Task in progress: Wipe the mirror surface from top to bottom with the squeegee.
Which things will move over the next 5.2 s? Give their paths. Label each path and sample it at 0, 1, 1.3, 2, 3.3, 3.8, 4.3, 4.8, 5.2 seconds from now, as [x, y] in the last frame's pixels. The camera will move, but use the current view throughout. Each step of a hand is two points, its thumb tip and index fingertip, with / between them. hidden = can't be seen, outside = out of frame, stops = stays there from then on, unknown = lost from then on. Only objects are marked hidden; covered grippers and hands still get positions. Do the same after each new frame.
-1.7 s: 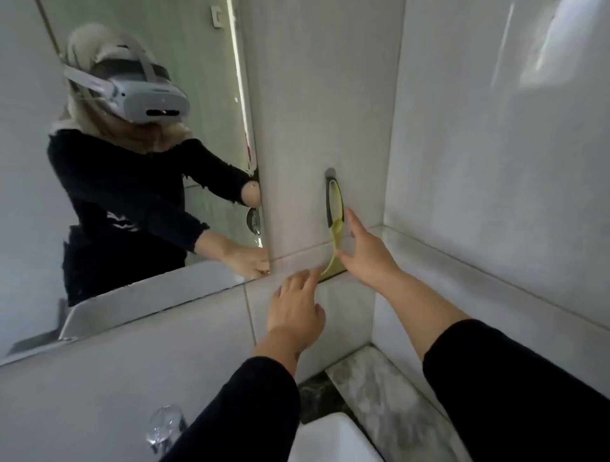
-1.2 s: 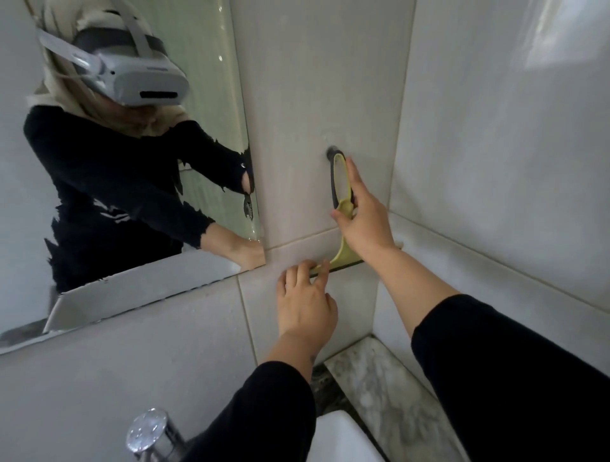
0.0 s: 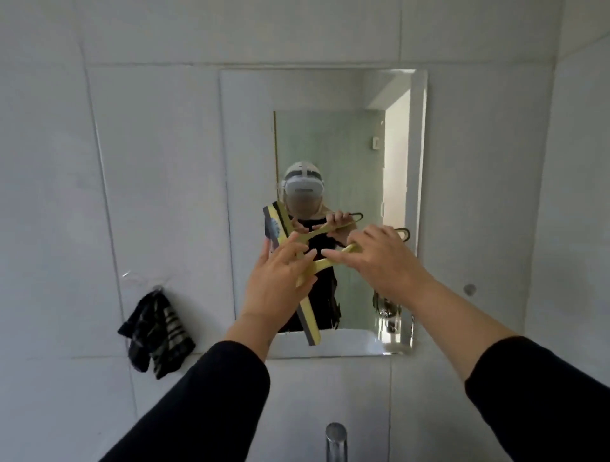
yellow-green squeegee: [320, 265] [246, 89] [268, 96] [346, 98] [376, 147] [298, 144] [270, 155] [328, 161] [385, 166]
left hand: [313, 276]/[313, 251] [277, 235]/[264, 191] [272, 228]/[261, 188] [304, 224]/[288, 183] [295, 230]/[269, 192] [281, 247]/[250, 208] [278, 249]/[248, 212] [309, 252]/[279, 211] [319, 257]/[291, 214]
right hand: [367, 262]/[328, 247] [261, 81]/[237, 65] [284, 89]/[259, 76] [370, 94]/[342, 76] [367, 161]/[384, 135] [294, 161]/[307, 132] [285, 171]/[267, 142] [347, 169]/[322, 146] [407, 185]/[382, 154]

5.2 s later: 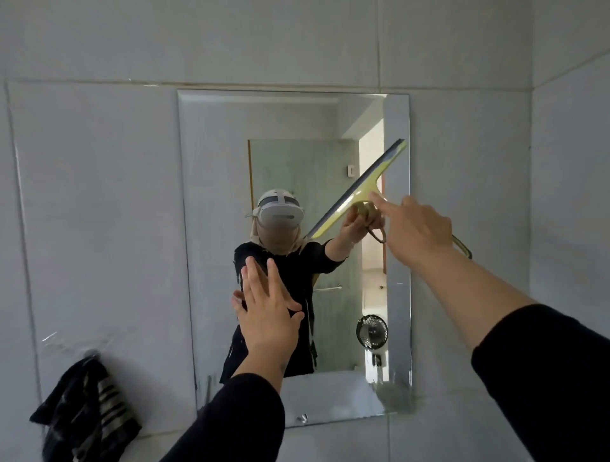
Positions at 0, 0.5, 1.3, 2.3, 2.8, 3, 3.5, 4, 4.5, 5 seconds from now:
yellow-green squeegee: [374, 198] [376, 229] [251, 208] [297, 246] [362, 258] [374, 271] [354, 303] [278, 312] [267, 331] [334, 337]
left hand: [302, 305]/[267, 255] [302, 310]/[270, 257] [225, 321]/[193, 273] [241, 289]/[217, 248] [273, 297]/[249, 254] [276, 302]/[251, 255] [264, 300]/[248, 255] [201, 298]/[192, 257] [232, 291]/[234, 248] [224, 300]/[231, 250]
right hand: [400, 219]/[370, 185] [363, 252]/[385, 221] [231, 226]/[259, 200] [320, 264]/[287, 233] [389, 288]/[358, 247] [387, 309]/[371, 261] [340, 333]/[362, 293] [268, 343]/[282, 297] [287, 365]/[260, 318] [363, 364]/[327, 322]

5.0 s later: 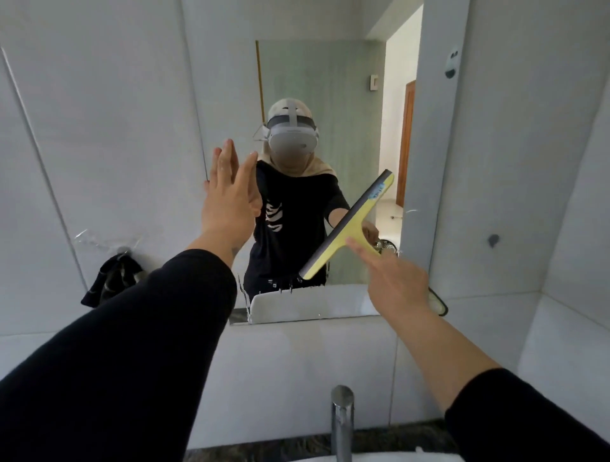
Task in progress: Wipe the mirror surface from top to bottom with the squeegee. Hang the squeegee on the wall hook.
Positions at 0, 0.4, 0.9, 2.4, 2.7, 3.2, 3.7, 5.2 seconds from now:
yellow-green squeegee: [357, 240] [400, 257] [374, 284] [305, 302] [344, 298] [402, 291] [416, 307] [511, 349]
left hand: [245, 204]/[250, 149] [242, 208]/[252, 153] [245, 208]/[254, 153] [262, 215]/[260, 168] [310, 259]/[311, 209] [321, 266]/[317, 213] [321, 266]/[317, 212] [413, 288]/[404, 283]
right hand: [385, 265]/[351, 225] [406, 298]/[391, 248] [362, 311]/[377, 274] [332, 319]/[297, 289] [371, 312]/[334, 283] [423, 319]/[398, 274] [419, 343]/[415, 292] [516, 337]/[524, 315]

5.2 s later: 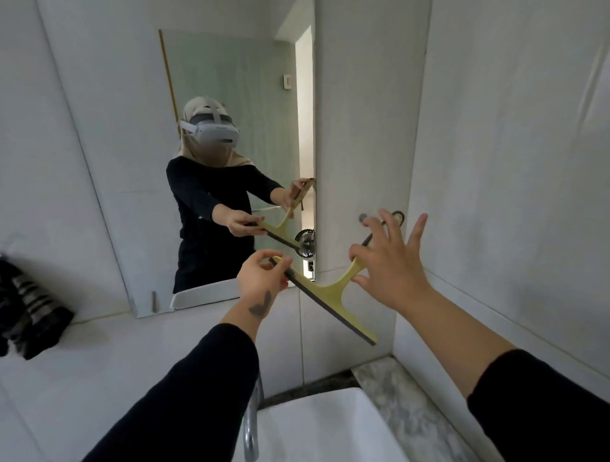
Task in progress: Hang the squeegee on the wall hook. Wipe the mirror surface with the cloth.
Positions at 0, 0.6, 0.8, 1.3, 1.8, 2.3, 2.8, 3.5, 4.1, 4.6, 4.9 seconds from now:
yellow-green squeegee: [335, 288] [343, 287] [354, 282] [362, 270] [357, 267] [355, 264] [355, 264] hidden hidden hidden hidden
black striped cloth: [29, 310] [29, 310] [29, 310] [29, 310] [29, 310] [29, 310] [17, 301] [15, 303] [89, 142] outside [112, 8]
left hand: [287, 258]/[282, 255] [291, 275]/[284, 272] [306, 292]/[298, 280] [325, 301]/[327, 283] [330, 309]/[328, 288] [254, 297]/[260, 291] [12, 318]/[11, 297] outside [44, 113]/[44, 64] [99, 141]/[54, 93] [129, 151]/[66, 95]
right hand: [357, 284]/[361, 268] [357, 240]/[385, 222] [362, 237]/[376, 221] [358, 234]/[369, 216] [357, 241]/[374, 223] [273, 286]/[281, 274] [67, 296]/[63, 280] outside [65, 99]/[61, 48] outside outside

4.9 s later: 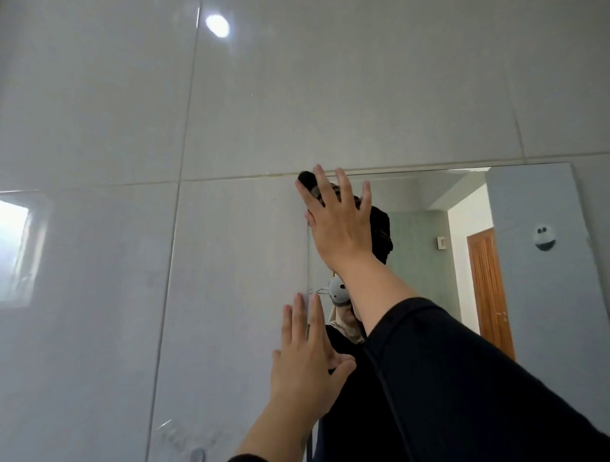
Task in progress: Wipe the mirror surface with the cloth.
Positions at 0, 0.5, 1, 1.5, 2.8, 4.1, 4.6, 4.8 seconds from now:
black striped cloth: [355, 217] [411, 209] [574, 207] [497, 235] [582, 284] [379, 394] [566, 393] outside
left hand: [353, 350]/[311, 292] [360, 350]/[312, 289] [362, 354]/[311, 290] [362, 353]/[312, 291] [384, 383]/[324, 317] [310, 426]/[287, 354] [343, 440]/[298, 361] [343, 448]/[299, 361]
right hand: [312, 213]/[303, 177] [381, 207]/[364, 170] [545, 192]/[546, 163] [467, 223]/[464, 189] [550, 265]/[560, 230] [349, 400]/[316, 364] [530, 374]/[526, 336] [607, 410]/outside

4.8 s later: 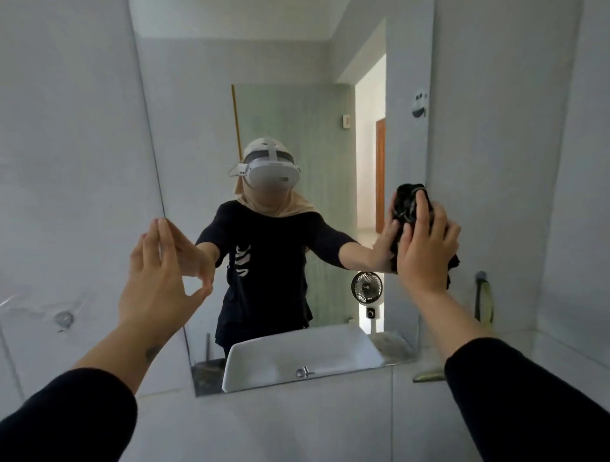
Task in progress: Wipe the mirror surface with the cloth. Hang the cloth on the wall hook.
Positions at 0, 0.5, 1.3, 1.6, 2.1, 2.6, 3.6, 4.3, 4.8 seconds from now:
black striped cloth: [421, 231] [341, 237] [300, 290] [377, 268] [390, 307] [269, 312] [393, 332] [289, 370] [160, 417]
left hand: [212, 283]/[155, 217] [213, 271]/[161, 216] [202, 289]/[163, 247] [205, 317]/[163, 276] [211, 317]/[170, 279] [184, 315]/[174, 281] [223, 361]/[173, 326] [202, 372]/[179, 331] [120, 406]/[117, 371]
right hand: [410, 223]/[422, 195] [320, 227]/[321, 199] [283, 297]/[246, 279] [362, 262]/[360, 234] [383, 303]/[394, 280] [247, 317]/[218, 297] [390, 329]/[404, 307] [274, 373]/[256, 349] [151, 396]/[137, 368]

